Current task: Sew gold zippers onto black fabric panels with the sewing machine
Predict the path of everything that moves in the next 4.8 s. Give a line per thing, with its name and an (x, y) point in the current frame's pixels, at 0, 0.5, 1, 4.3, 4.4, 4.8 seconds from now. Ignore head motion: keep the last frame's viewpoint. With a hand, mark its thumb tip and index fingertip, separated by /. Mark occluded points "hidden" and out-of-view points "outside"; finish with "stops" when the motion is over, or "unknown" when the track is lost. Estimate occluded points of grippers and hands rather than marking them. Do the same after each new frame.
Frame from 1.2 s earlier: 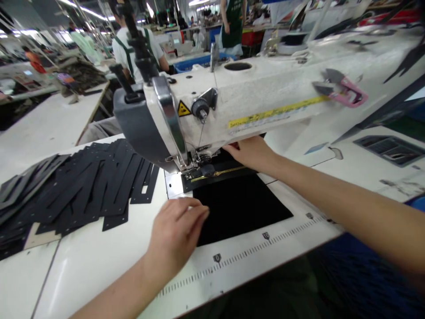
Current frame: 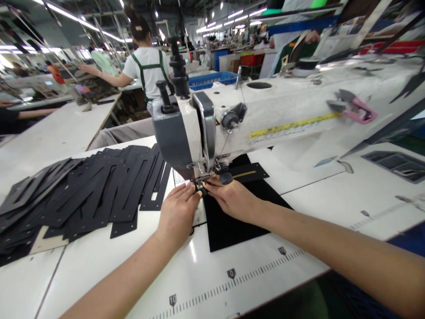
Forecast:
black fabric panel with gold zipper: hidden hidden hidden (394, 228) (290, 238) (259, 247)
black slotted zipper facing strip: (155, 182) (155, 182) (155, 182) hidden hidden (147, 257)
right hand: (211, 191)/(202, 190) (210, 189)/(203, 191) (209, 190)/(202, 191) (419, 304)/(367, 275) (282, 315)/(266, 280) (272, 221)/(279, 212)

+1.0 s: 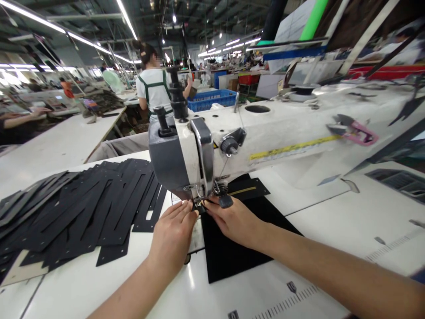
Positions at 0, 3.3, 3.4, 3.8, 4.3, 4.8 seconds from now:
black fabric panel with gold zipper: hidden outside (302, 277) (265, 284) (261, 276) (261, 276)
black slotted zipper facing strip: (149, 203) hidden hidden (136, 293) stops
right hand: (209, 210)/(201, 211) outside outside (278, 251)/(286, 239) (281, 241)/(283, 238) outside

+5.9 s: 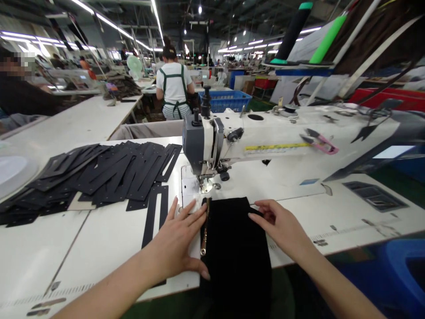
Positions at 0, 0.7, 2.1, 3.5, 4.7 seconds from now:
black fabric panel with gold zipper: (236, 244) (240, 221) (235, 221) (236, 222) (244, 225)
black slotted zipper facing strip: (156, 226) (156, 226) (158, 257) (161, 247) (211, 241)
left hand: (214, 278)/(212, 212) (218, 255)/(208, 200) (138, 282)/(165, 248) (154, 238)/(170, 221) (200, 220)/(205, 216)
right hand: (249, 210)/(255, 205) (222, 210)/(216, 192) (210, 246)/(207, 235) (216, 243)/(205, 231) (215, 220)/(206, 200)

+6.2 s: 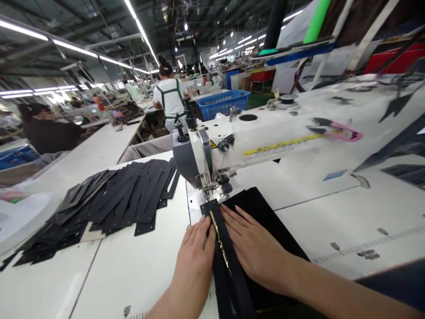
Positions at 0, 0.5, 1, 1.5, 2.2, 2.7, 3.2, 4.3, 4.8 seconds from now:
black fabric panel with gold zipper: (259, 239) (258, 232) (254, 222) (253, 219) (253, 218) (252, 218) (254, 220) (248, 201) (244, 205)
black slotted zipper facing strip: (224, 255) (224, 245) (223, 234) (222, 231) (224, 236) (218, 224) (220, 223) (216, 206) (217, 212)
left hand: (208, 242)/(217, 228) (209, 229)/(216, 217) (210, 220)/(216, 209) (210, 220)/(216, 209) (209, 215)/(216, 206) (202, 216)/(213, 206) (206, 222)/(216, 215) (204, 212)/(212, 203) (205, 219)/(215, 210)
right hand: (232, 239)/(212, 219) (230, 231)/(212, 211) (231, 222)/(211, 204) (231, 222)/(211, 203) (224, 220)/(210, 205) (230, 267)/(221, 252) (237, 270)/(227, 261) (228, 228)/(222, 228) (220, 197)/(220, 200)

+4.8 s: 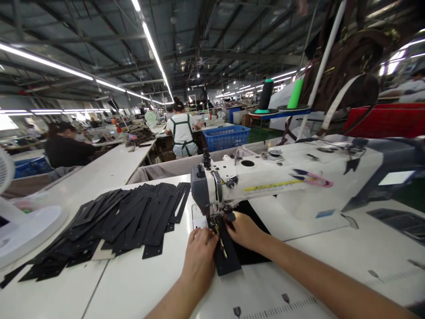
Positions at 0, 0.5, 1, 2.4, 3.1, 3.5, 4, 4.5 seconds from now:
black fabric panel with gold zipper: (247, 235) (247, 231) (249, 232) (248, 217) (245, 215) stops
black slotted zipper facing strip: (222, 239) (226, 240) (223, 238) (221, 227) (219, 224) stops
left hand: (211, 245)/(221, 237) (218, 244)/(225, 238) (215, 259)/(224, 251) (214, 231)/(219, 232) (216, 232)/(219, 232) (213, 230)/(216, 229) stops

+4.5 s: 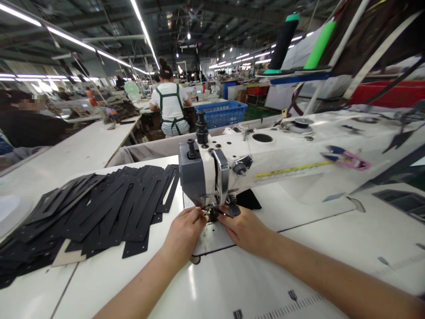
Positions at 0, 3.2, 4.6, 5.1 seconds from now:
black fabric panel with gold zipper: (244, 200) (258, 249) stops
black slotted zipper facing strip: (212, 214) (239, 209) (246, 206) (246, 207)
left hand: (206, 221)/(209, 220) (210, 233)/(214, 226) (206, 226)/(213, 221) (208, 225)/(212, 220)
right hand: (226, 221)/(215, 219) (244, 199)/(247, 198) (217, 237)/(214, 227) (220, 222)/(213, 214)

